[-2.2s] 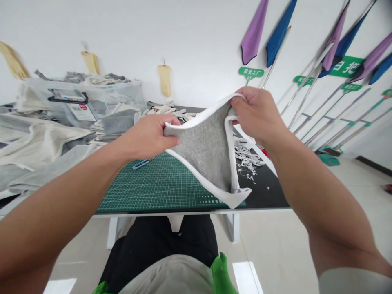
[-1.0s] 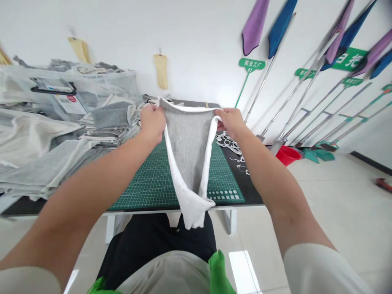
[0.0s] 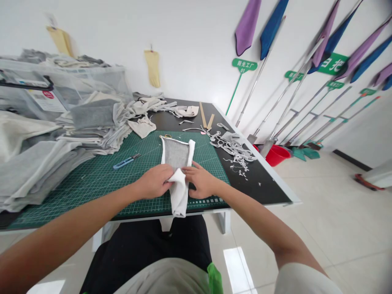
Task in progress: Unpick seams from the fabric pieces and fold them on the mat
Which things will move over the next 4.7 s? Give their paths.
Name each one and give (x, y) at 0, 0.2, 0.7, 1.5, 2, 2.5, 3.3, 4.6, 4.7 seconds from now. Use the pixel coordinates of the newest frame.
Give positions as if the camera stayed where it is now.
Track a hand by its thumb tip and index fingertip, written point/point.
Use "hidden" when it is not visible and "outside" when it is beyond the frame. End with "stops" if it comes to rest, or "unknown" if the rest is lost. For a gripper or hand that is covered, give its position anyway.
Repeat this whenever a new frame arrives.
grey fabric piece with white reverse: (178, 170) (176, 168) (171, 153) (184, 130) (182, 112) (186, 159) (184, 177) (181, 182) (181, 181)
left hand: (173, 182)/(172, 183) (166, 177)/(168, 177) (154, 155)/(153, 153) (143, 85)/(140, 83) (157, 99)/(156, 96) (165, 117)/(162, 114) (157, 176)/(159, 177) (161, 220)/(172, 212) (159, 213)/(169, 207)
right hand: (190, 191)/(181, 182) (183, 200)/(177, 191) (198, 159)/(206, 161) (237, 81)/(232, 78) (216, 78)/(214, 85) (210, 102)/(209, 106) (211, 176)/(215, 180) (209, 208)/(203, 198) (209, 205)/(204, 199)

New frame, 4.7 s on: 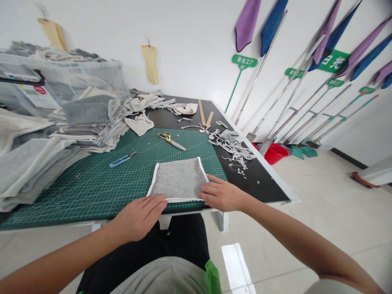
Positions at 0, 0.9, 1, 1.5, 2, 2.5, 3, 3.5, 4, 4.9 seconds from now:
grey fabric piece with white reverse: (178, 180) (175, 181) (174, 181) (172, 188) (172, 189) (184, 187) (183, 191) (186, 190) (184, 188) (180, 175)
left hand: (156, 213)/(166, 206) (154, 199)/(162, 192) (151, 198)/(158, 191) (140, 217)/(151, 211) (144, 229)/(149, 224) (164, 229)/(170, 212) (181, 181)/(185, 171) (181, 183)/(171, 166) (170, 172)/(167, 166) (168, 157)/(165, 154)
right hand: (207, 204)/(201, 198) (198, 196)/(194, 193) (199, 197)/(197, 198) (206, 200)/(202, 198) (206, 204)/(207, 203) (216, 207)/(215, 203) (187, 177)/(182, 168) (190, 178)/(195, 163) (198, 167)/(195, 162) (202, 157)/(202, 154)

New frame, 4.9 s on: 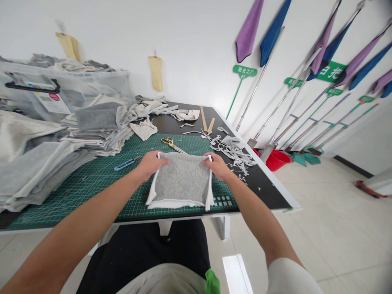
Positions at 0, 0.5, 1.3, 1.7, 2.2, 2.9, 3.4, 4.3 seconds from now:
grey fabric piece with white reverse: (182, 180) (181, 171) (181, 175) (180, 161) (180, 188) (177, 187) (173, 195) (172, 196)
left hand: (171, 162)/(168, 159) (168, 153)/(167, 150) (165, 156)/(160, 156) (159, 144)/(156, 142) (146, 208)/(151, 211) (145, 210)/(157, 204) (155, 197)/(158, 197) (170, 176)/(170, 178)
right hand: (204, 162)/(204, 159) (206, 154)/(212, 155) (208, 159)/(209, 158) (210, 147)/(211, 147) (216, 194)/(210, 197) (209, 198)/(199, 192) (201, 216)/(198, 205) (199, 216)/(199, 204)

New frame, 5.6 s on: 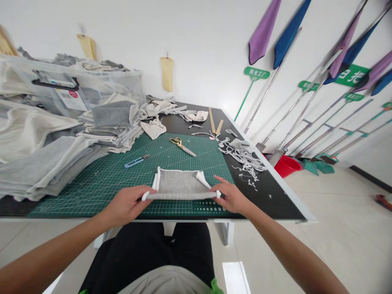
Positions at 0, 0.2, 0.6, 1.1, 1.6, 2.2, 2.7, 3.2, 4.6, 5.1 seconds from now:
grey fabric piece with white reverse: (181, 185) (177, 176) (168, 171) (165, 172) (164, 173) (159, 172) (166, 172) (167, 205) (144, 175) (93, 167)
left hand: (150, 198)/(155, 195) (153, 173)/(150, 181) (148, 173)/(140, 185) (144, 174)/(134, 181) (160, 190)/(158, 181) (141, 181)/(125, 167) (128, 175)/(145, 169) unknown
right hand: (213, 196)/(211, 195) (203, 172)/(206, 176) (189, 157)/(191, 160) (178, 155)/(185, 158) (174, 159)/(183, 161) (173, 166)/(172, 164) (179, 169)/(173, 160) (183, 206)/(179, 190) (162, 173)/(167, 170) (165, 174)/(167, 179)

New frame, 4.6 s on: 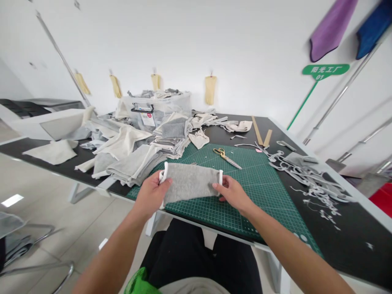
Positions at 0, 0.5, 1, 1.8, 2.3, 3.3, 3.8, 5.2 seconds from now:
grey fabric piece with white reverse: (192, 181) (157, 168) (127, 157) stops
cream fabric piece: (199, 139) (199, 139) (199, 139) (199, 139) (199, 139) (199, 139) (202, 136) (207, 144)
right hand: (214, 183)/(217, 180) (215, 184)/(216, 189) (216, 185)/(216, 190) (215, 186)/(216, 191) (216, 186)/(217, 191) (216, 189)/(217, 188) (219, 187)/(224, 189) (218, 188)/(220, 179)

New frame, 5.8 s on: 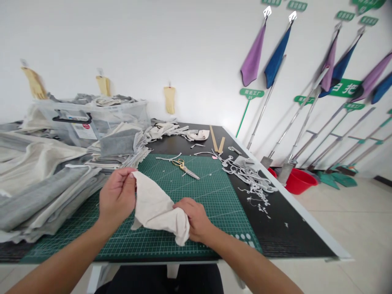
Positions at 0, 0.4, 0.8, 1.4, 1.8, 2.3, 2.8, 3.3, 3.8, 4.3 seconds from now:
cream fabric piece: (157, 207) (176, 190) (178, 213) (181, 212) (181, 212) (186, 213) stops
left hand: (135, 174)/(137, 172) (133, 174)/(132, 170) (148, 178)/(146, 176) (152, 188)/(149, 176) (160, 261)/(162, 241) (162, 256)/(167, 253) (162, 254)/(166, 251) (164, 250)/(168, 249) (167, 257)/(173, 250) (151, 242)/(156, 230)
right hand: (175, 220)/(172, 212) (215, 182)/(214, 179) (211, 191)/(214, 202) (213, 198)/(215, 189) (181, 243)/(182, 224) (177, 247)/(170, 246) (185, 238)/(178, 236) (176, 258)/(164, 240) (175, 254)/(172, 254) (175, 243)/(175, 247)

